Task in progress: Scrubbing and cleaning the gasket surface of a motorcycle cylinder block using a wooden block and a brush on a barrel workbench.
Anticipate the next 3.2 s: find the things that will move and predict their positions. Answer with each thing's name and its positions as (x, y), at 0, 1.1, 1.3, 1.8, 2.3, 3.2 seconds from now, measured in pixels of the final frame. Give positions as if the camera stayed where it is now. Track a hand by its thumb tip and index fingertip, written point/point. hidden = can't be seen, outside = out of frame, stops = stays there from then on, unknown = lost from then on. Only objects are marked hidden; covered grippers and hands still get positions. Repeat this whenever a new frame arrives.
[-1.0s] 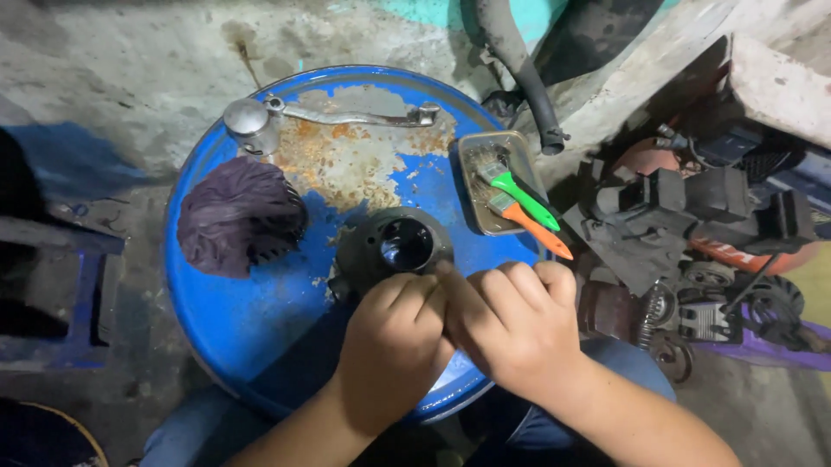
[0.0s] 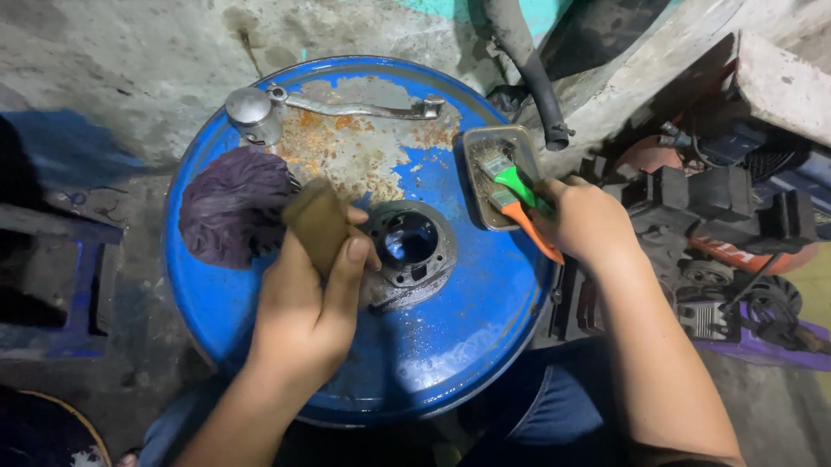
flat brown wooden block: (319, 224) (229, 249) (236, 244) (238, 239) (230, 226) (220, 225)
green-handled paintbrush: (512, 183) (511, 163) (521, 158) (524, 157) (485, 205) (437, 270)
left hand: (354, 241)/(361, 221) (219, 232)/(260, 232) (221, 231)/(280, 230) (231, 208)/(274, 221) (236, 200)/(277, 213) (227, 203)/(268, 226)
right hand: (532, 211)/(541, 189) (511, 175)/(510, 156) (522, 168)/(520, 155) (526, 164)/(525, 153) (531, 191)/(509, 189) (470, 258)/(459, 258)

